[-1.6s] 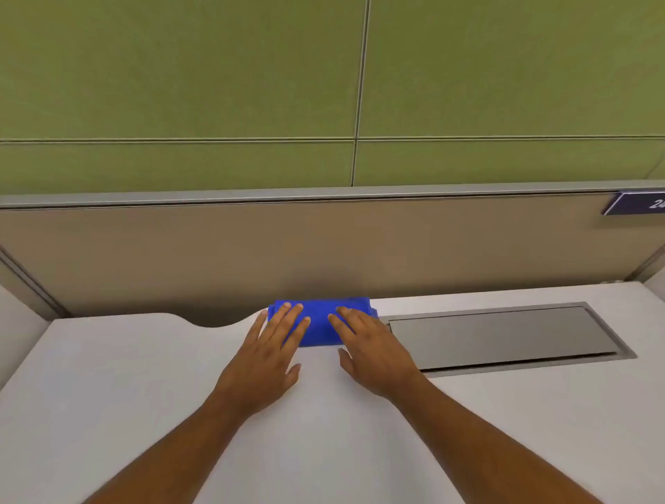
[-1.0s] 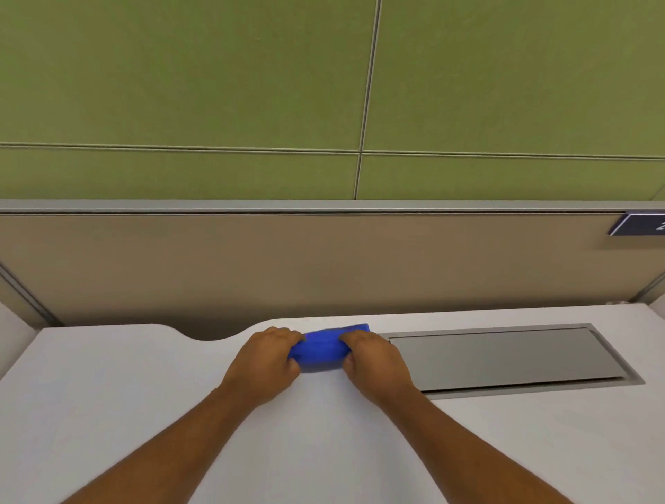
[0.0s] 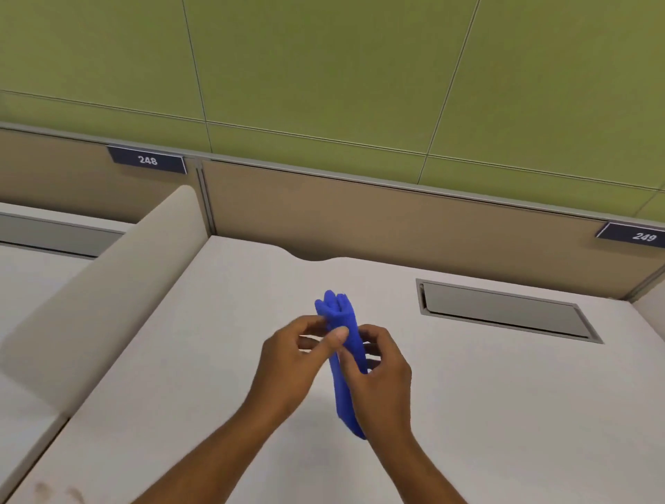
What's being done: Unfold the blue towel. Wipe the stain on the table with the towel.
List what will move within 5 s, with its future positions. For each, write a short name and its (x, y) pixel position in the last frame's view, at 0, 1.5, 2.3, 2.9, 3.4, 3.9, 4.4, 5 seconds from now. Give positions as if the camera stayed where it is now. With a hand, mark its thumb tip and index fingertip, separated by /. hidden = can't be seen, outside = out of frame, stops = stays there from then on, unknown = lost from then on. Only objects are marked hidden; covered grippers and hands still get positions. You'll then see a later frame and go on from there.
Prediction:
blue towel: (346, 361) (236, 409) (197, 401) (197, 402) (92, 414) outside outside outside
left hand: (344, 331)/(334, 322) (185, 325)/(186, 309) (173, 321)/(163, 327) (128, 371)/(139, 363) outside outside outside outside
right hand: (339, 345)/(352, 333) (320, 354)/(318, 355) (294, 384)/(286, 372) (276, 366)/(268, 363) (171, 347)/(159, 344) (212, 499)/(195, 502) outside outside

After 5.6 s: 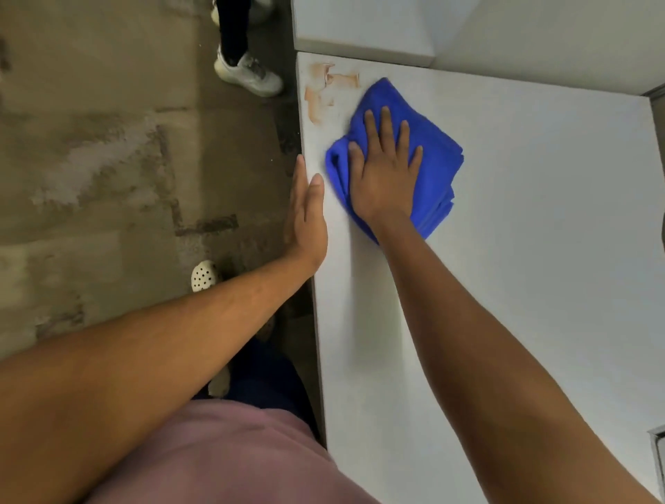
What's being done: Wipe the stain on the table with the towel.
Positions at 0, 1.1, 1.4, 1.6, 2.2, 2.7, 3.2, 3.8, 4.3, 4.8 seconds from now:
blue towel: (395, 159) (420, 138) (357, 108) (364, 143) (343, 97) (394, 118) (352, 139) (319, 117) (352, 92) (329, 95)
left hand: (316, 176)/(299, 158) (324, 218)/(299, 188) stops
right hand: (354, 143)/(373, 114) (389, 133)/(389, 102) (314, 95)/(321, 59) (333, 148)/(326, 113) (300, 85)/(303, 49) (367, 125)/(363, 90) (327, 159)/(320, 116) (291, 122)/(290, 79) (321, 89)/(338, 51) (290, 95)/(303, 46)

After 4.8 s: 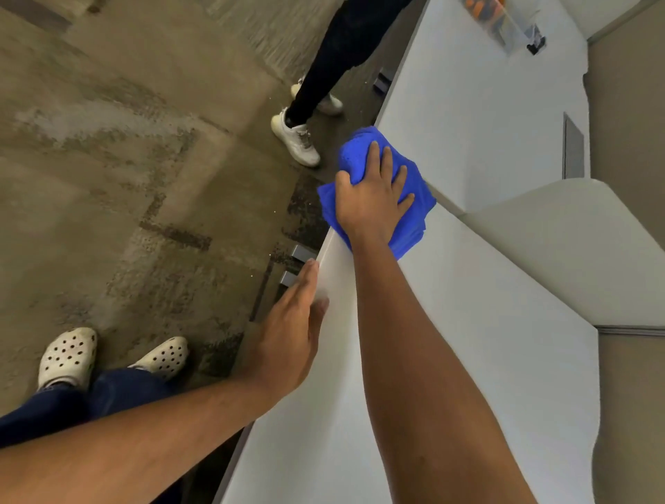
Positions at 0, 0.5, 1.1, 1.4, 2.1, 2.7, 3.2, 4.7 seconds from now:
blue towel: (378, 192) (448, 241) (400, 200) (371, 228) (351, 187) (355, 179) (354, 178) (350, 195)
left hand: (327, 298)/(314, 256) (327, 300)/(316, 257) (325, 298)/(313, 258) (321, 298)/(312, 258) (317, 298)/(308, 256) (335, 317)/(343, 273) (317, 321)/(328, 277) (341, 356)/(346, 303)
right hand: (348, 173)/(377, 146) (441, 228)/(454, 212) (377, 179)/(402, 162) (346, 238)/(360, 202) (335, 164)/(346, 181) (331, 183)/(353, 189) (332, 180)/(355, 182) (330, 209)/(335, 205)

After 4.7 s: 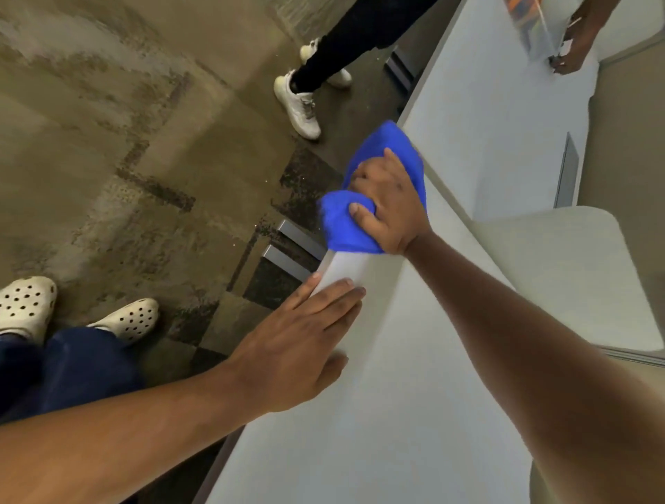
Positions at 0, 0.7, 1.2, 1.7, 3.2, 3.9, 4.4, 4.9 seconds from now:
blue towel: (372, 187) (434, 208) (380, 245) (404, 180) (417, 202) (380, 221) (371, 239) (399, 277)
left hand: (346, 353)/(356, 299) (354, 352)/(363, 294) (344, 347)/(321, 264) (351, 342)/(315, 261) (347, 337)/(313, 262) (352, 348)/(314, 291) (352, 347)/(321, 288) (302, 304)/(318, 291)
right hand: (351, 199)/(353, 194) (433, 180)/(434, 198) (339, 244)/(388, 221) (372, 171)/(413, 152) (396, 160)/(433, 176) (333, 233)/(370, 183) (323, 246)/(363, 210) (375, 261)/(399, 242)

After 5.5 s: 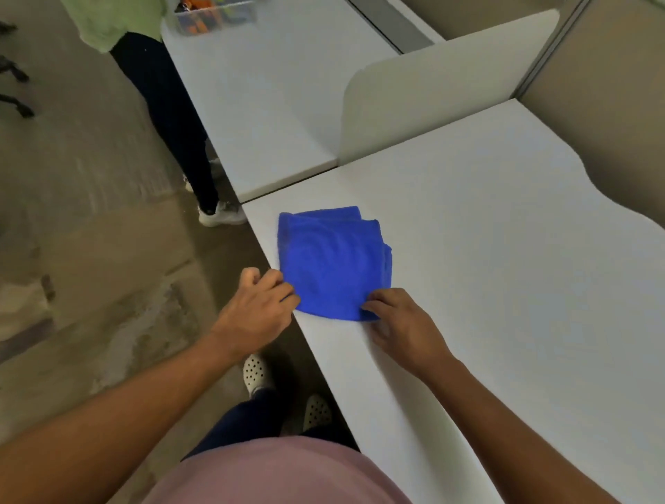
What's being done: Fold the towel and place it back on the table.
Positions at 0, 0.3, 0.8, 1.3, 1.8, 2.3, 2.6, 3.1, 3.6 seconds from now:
blue towel: (334, 264) (337, 247) (334, 222) (351, 236) (340, 254) (338, 258) (334, 263) (416, 280) (647, 317)
left hand: (283, 301)/(285, 302) (303, 261)/(315, 253) (317, 158)/(334, 153) (350, 170)/(356, 170) (299, 233)/(305, 235) (335, 231)/(340, 230) (336, 247)/(355, 232) (402, 258)/(411, 260) (630, 275)/(638, 265)
right hand: (378, 328)/(366, 310) (359, 311)/(362, 286) (391, 240)/(391, 239) (418, 237)/(418, 229) (371, 305)/(367, 286) (378, 260)/(376, 253) (356, 265)/(368, 240) (442, 301)/(446, 291) outside

